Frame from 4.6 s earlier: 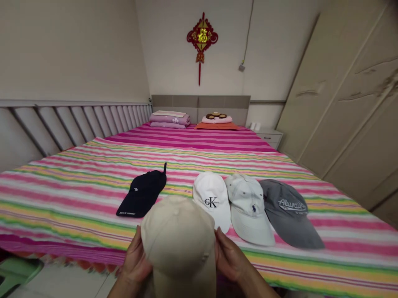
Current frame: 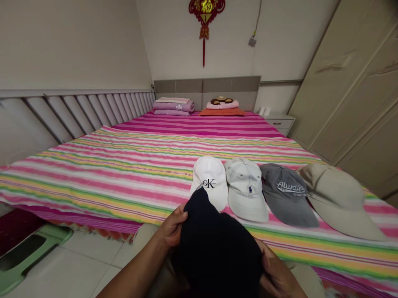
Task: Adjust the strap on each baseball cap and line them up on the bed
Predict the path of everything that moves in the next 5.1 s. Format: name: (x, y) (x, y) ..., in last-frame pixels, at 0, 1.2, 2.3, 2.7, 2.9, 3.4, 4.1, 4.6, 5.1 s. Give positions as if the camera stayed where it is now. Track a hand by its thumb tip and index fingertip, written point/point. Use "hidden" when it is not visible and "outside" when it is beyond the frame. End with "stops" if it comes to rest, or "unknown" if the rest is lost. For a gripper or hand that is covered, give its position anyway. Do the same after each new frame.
navy baseball cap: (218, 250) (212, 261) (202, 268) (202, 267) (203, 267) (203, 267) (203, 268) (202, 272) (201, 274)
left hand: (190, 216)/(196, 206) (196, 217)/(196, 214) (208, 233)/(207, 222) (204, 227)/(202, 219) (196, 220)/(198, 216) (195, 218)/(197, 214) (198, 225)/(198, 218) (199, 228)/(200, 220) (203, 231)/(203, 225)
right hand: (257, 258)/(237, 239) (258, 246)/(252, 247) (209, 221)/(211, 228) (213, 215)/(211, 228) (215, 218)/(216, 232) (213, 220)/(219, 237) (209, 224)/(212, 235) (204, 226)/(209, 237) (207, 231)/(214, 227)

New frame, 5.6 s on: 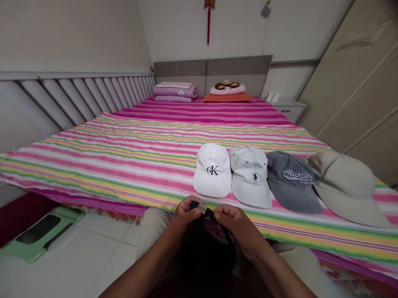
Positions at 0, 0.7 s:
right hand: (212, 213)/(215, 222) (212, 217)/(217, 213)

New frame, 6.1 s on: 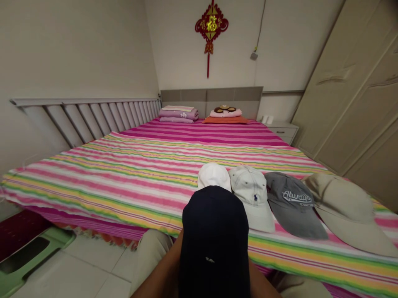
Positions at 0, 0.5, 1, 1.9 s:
navy baseball cap: hidden (211, 241) (186, 230) (179, 177)

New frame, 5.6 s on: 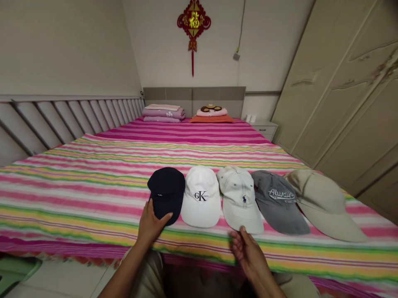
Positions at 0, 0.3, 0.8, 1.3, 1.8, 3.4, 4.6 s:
right hand: (238, 224)/(241, 233) (238, 223)/(238, 232) (276, 231)/(279, 242) (284, 226)/(293, 231) (281, 226)/(287, 231) (318, 240)/(324, 238) (274, 234)/(280, 237)

